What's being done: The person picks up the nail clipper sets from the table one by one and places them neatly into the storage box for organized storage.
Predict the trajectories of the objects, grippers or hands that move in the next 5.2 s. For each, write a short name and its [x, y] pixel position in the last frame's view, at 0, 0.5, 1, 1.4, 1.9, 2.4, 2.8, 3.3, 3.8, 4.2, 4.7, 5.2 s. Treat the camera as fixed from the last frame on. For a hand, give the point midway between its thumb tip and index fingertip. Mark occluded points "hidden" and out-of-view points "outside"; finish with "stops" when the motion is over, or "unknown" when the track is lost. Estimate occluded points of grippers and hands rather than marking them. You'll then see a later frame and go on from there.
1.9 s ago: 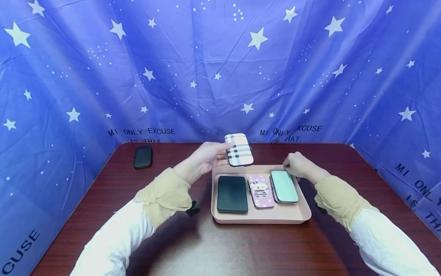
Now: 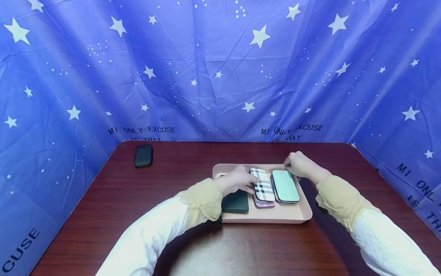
left hand: [265, 180] [267, 180] [267, 186] [267, 189] [265, 190] [263, 187] [263, 186] [257, 172] [247, 153] [225, 140] [204, 137] unknown

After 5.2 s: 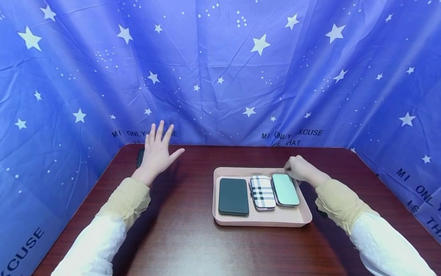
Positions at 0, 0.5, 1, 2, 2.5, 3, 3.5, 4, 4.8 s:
black nail clipper case: [141, 158] [141, 158] [141, 158] [147, 157] [148, 157] [148, 156] [147, 156] [148, 155] [172, 143]

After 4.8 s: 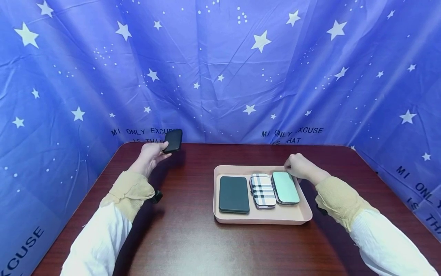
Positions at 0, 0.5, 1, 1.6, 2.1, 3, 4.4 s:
black nail clipper case: [172, 141] [191, 140] [206, 147] [219, 160] [226, 172] [235, 185] [234, 189]
left hand: [173, 144] [190, 142] [206, 149] [220, 163] [227, 172] [236, 182] [236, 192]

